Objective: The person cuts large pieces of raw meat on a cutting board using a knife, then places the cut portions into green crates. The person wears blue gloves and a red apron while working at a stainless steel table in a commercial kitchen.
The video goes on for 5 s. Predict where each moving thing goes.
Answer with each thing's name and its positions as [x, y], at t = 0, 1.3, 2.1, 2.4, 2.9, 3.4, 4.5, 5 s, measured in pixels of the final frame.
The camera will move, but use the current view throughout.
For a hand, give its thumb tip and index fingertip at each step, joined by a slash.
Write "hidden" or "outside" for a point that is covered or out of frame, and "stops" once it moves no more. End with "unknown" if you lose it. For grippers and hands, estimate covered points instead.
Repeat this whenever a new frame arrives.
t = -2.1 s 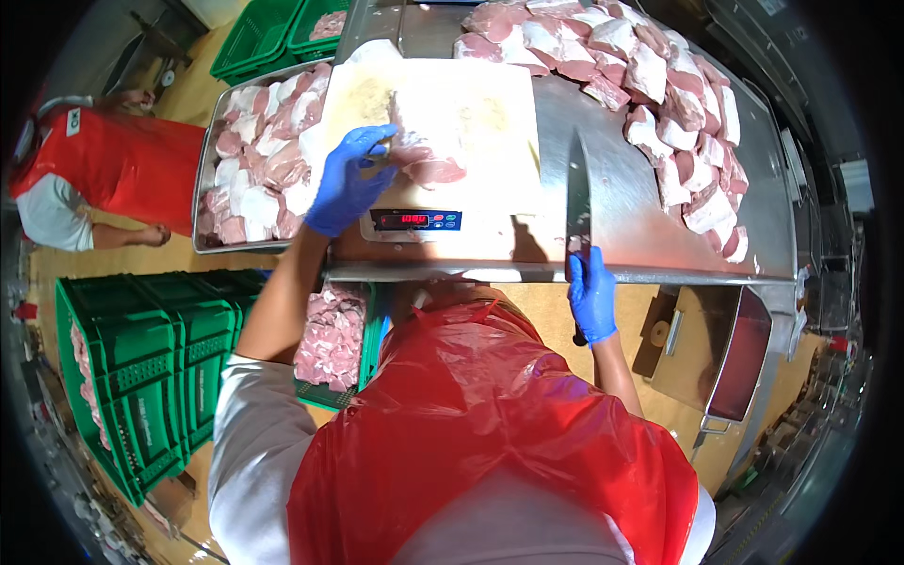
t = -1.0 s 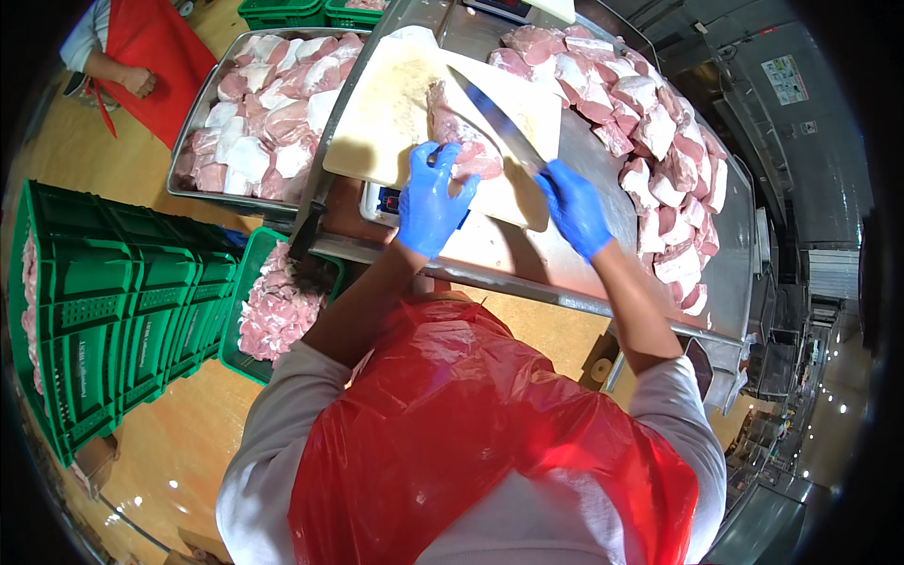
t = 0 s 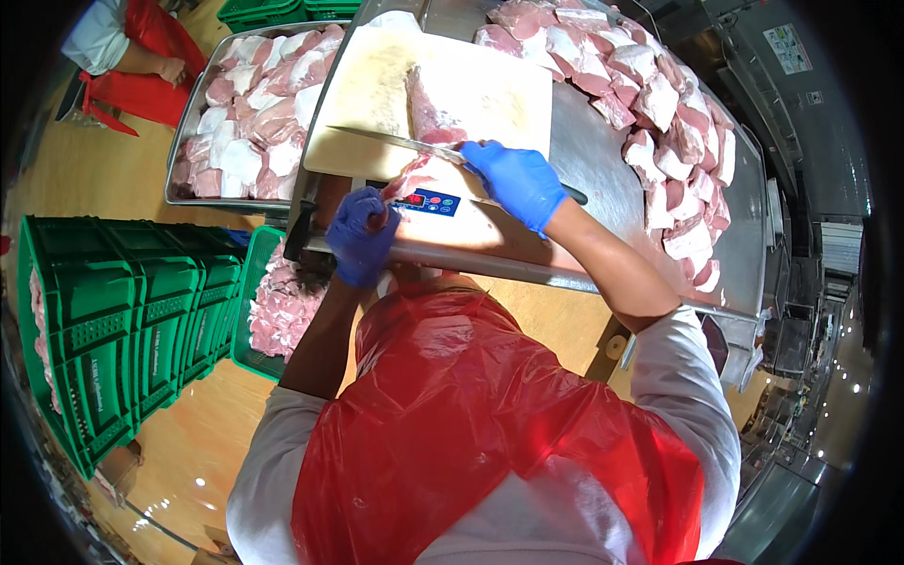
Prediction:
large butcher knife: [431, 150] [499, 142] [515, 146] [408, 214] [484, 123] [506, 68] [615, 139] [638, 222]
pink pork loin piece: [441, 107] [443, 123] [458, 118] [458, 118] [458, 118] [458, 118] [250, 28] hidden
left hand: [387, 208]/[382, 207] [442, 173]/[433, 147] [479, 194]/[450, 145] [314, 171]/[263, 160] [245, 312]/[232, 300] [411, 156]/[390, 122] [230, 10]/[198, 28] [530, 73]/[529, 48]
right hand: [480, 168]/[470, 156] [522, 189]/[526, 183] [541, 196]/[547, 190] [455, 242]/[461, 231] [517, 161]/[524, 156] [522, 118]/[529, 115] [605, 176]/[602, 176] [621, 248]/[620, 247]

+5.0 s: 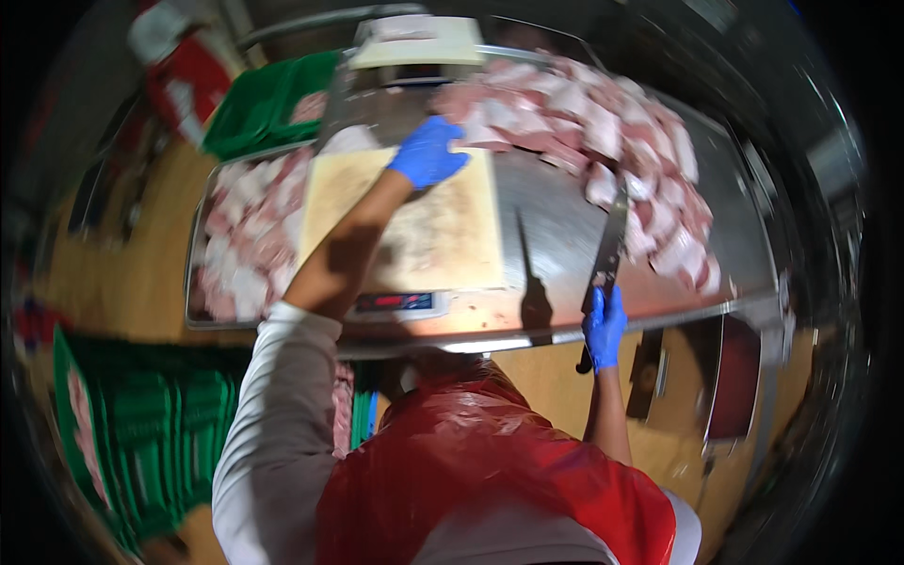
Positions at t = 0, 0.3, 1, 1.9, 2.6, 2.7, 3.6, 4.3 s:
large butcher knife: [607, 261] [628, 297] [661, 289] [578, 224] [437, 248] [483, 252] [411, 251] [439, 257]
fat-capped pork loin piece: hidden [584, 105] [638, 124] [411, 219] stops
left hand: [466, 160]/[461, 136] [553, 157]/[547, 135] [628, 136]/[644, 121] [368, 266]/[395, 242] [377, 346]/[374, 333] [368, 344]/[363, 332] [421, 269]/[413, 266] [397, 293]/[379, 279]
right hand: [598, 292]/[597, 291] [619, 319]/[618, 322] [654, 308]/[652, 311] [583, 258]/[585, 258] [469, 253]/[469, 242] [524, 252]/[523, 240] [462, 253]/[454, 242] [485, 297]/[478, 287]

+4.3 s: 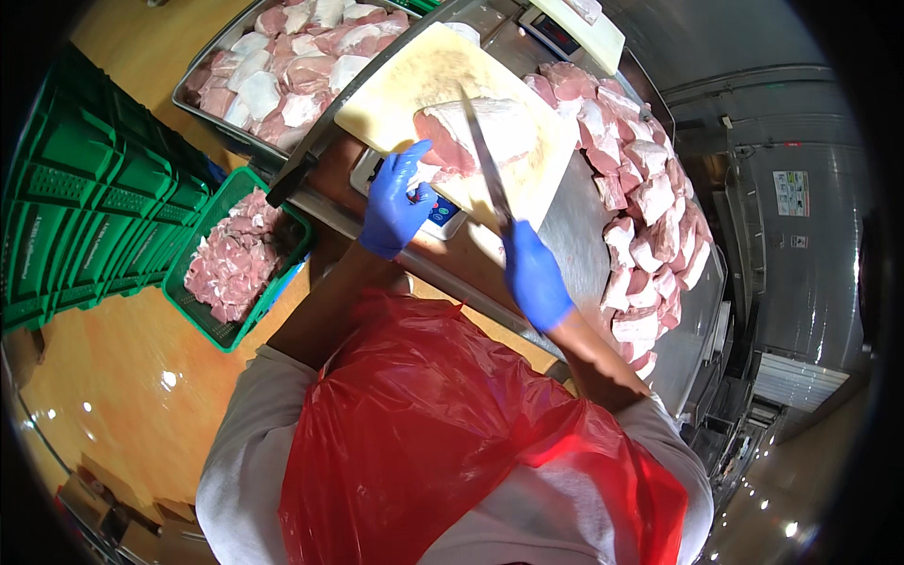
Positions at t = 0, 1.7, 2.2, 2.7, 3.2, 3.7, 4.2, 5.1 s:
large butcher knife: [493, 184] [550, 234] [513, 163] [475, 94] [503, 216] [446, 141] [558, 248] [570, 279]
left hand: [435, 187]/[429, 162] [208, 247]/[197, 226] [445, 159]/[452, 144] [440, 140]/[438, 136] [412, 140]/[415, 122] [426, 144]/[420, 141] [210, 237]/[210, 218] [453, 142]/[476, 132]
right hand: [508, 247]/[510, 234] [529, 270]/[535, 271] [501, 212]/[511, 208] [466, 143]/[480, 137] [522, 277]/[530, 270] [467, 188]/[471, 168] [547, 289]/[557, 286] [558, 305]/[560, 305]

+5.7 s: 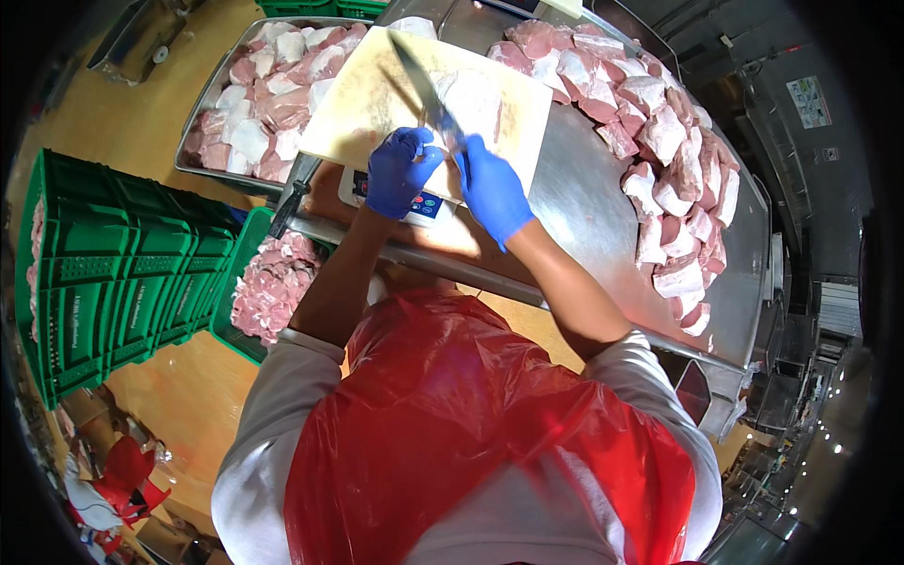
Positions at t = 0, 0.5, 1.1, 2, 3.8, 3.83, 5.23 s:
large butcher knife: [441, 113] [436, 127] [559, 211] [592, 203] [491, 185] [482, 171] [541, 157]
left hand: [434, 151]/[430, 148] [410, 159]/[404, 157] [232, 273]/[226, 255] [251, 235]/[238, 218] [392, 133]/[383, 141] [394, 132]/[385, 138] [241, 271]/[237, 260]
right hand: [457, 164]/[464, 146] [471, 180]/[472, 165] [561, 256]/[569, 245] [585, 235]/[588, 239] [517, 240]/[520, 228] [506, 226]/[509, 214] [540, 189]/[542, 185]

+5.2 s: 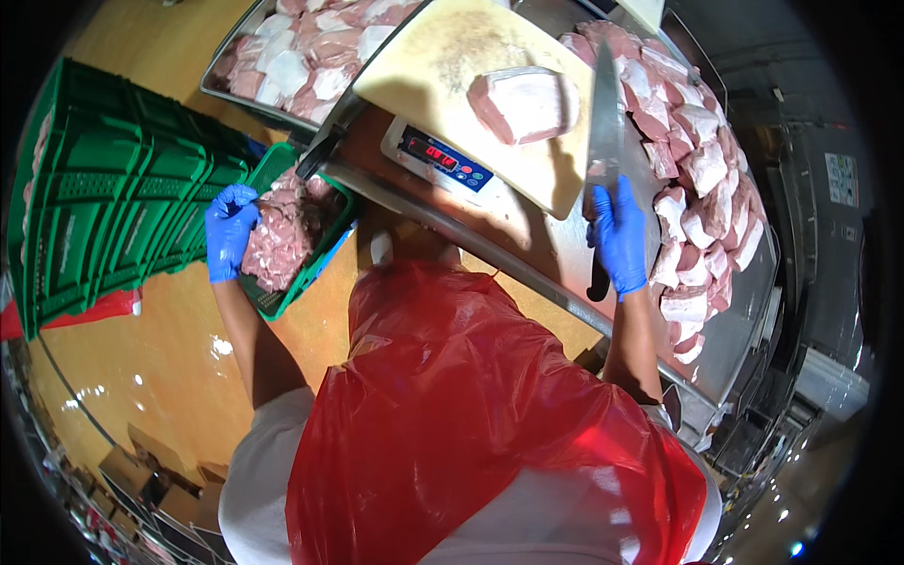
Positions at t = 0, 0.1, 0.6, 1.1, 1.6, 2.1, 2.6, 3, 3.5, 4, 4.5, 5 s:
large butcher knife: [603, 158] [618, 157] [498, 58] [545, 133] [570, 263] [625, 321] [619, 378] [646, 329] [624, 212] [635, 210] [628, 219] [502, 107]
fat-capped pork loin piece: [524, 105] [524, 105] [524, 105] [279, 65] hidden hidden hidden hidden hidden hidden hidden hidden
pork loin block with white fat: hidden hidden hidden hidden hidden [718, 178] [698, 184] [666, 181] [512, 94] [512, 94] [515, 118] [511, 93]
left hand: [256, 209]/[255, 196] [243, 226]/[242, 213] [382, 134]/[393, 120] [244, 66]/[256, 50] [447, 2]/[448, 0] [675, 209]/[683, 186] [705, 193]/[697, 189] [645, 169]/[643, 152] [436, 64]/[423, 39] [473, 72]/[473, 34] [485, 76]/[545, 85] [482, 133]/[476, 128]
right hand: [596, 189]/[596, 185] [611, 171]/[603, 169] [504, 71]/[494, 77] [542, 161]/[531, 146] [568, 282]/[557, 270] [612, 333]/[606, 324] [613, 381]/[606, 377] [636, 339]/[630, 333] [621, 232]/[611, 229] [624, 222]/[615, 222] [618, 238]/[609, 235] [529, 156]/[536, 148]

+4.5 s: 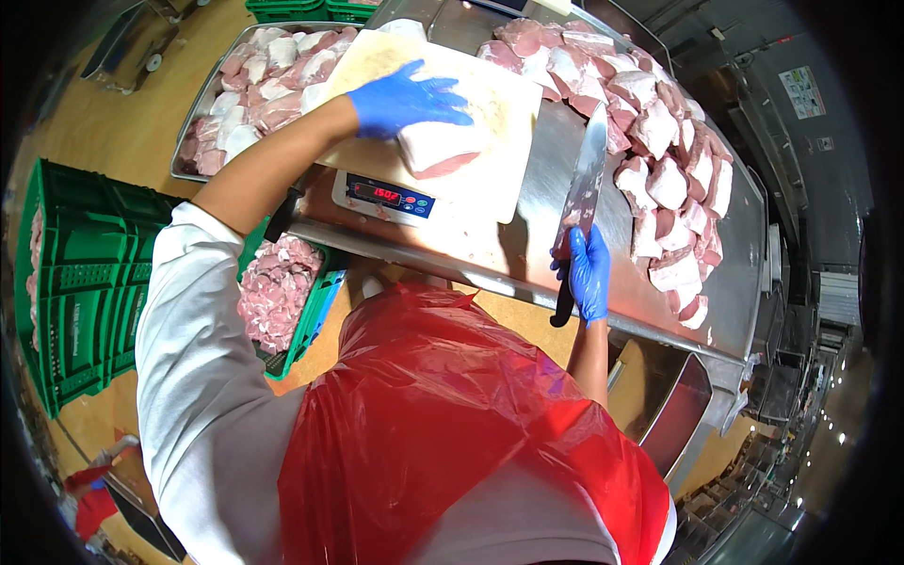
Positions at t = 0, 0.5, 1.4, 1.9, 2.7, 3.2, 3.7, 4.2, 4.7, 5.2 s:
large butcher knife: [579, 205] [423, 135] [429, 154] [582, 173] [485, 174] [470, 191] [455, 169] [385, 135] [546, 222] [548, 145]
pork loin block with white fat: [439, 141] [424, 120] [424, 120] [424, 120] [424, 120] [424, 120] [424, 120] [424, 120] [424, 120] [442, 119]
thin pink pork slice: hidden hidden hidden hidden hidden hidden [396, 151] [392, 156] [265, 263] hidden
left hand: [406, 110]/[461, 102] [416, 163]/[409, 160] [427, 193]/[424, 183] [272, 268]/[267, 251] [398, 161]/[388, 136] [349, 195]/[344, 190] [413, 150]/[397, 142] [399, 168]/[383, 168] [264, 260]/[259, 250] [451, 132]/[428, 82]
right hand: [572, 227]/[565, 226] [459, 173]/[465, 163] [484, 178]/[482, 168] [590, 209]/[594, 208] [512, 214]/[517, 211] [502, 222]/[502, 209] [503, 217]/[499, 204] [435, 173]/[433, 161] [565, 262]/[567, 254] [543, 191]/[547, 191]

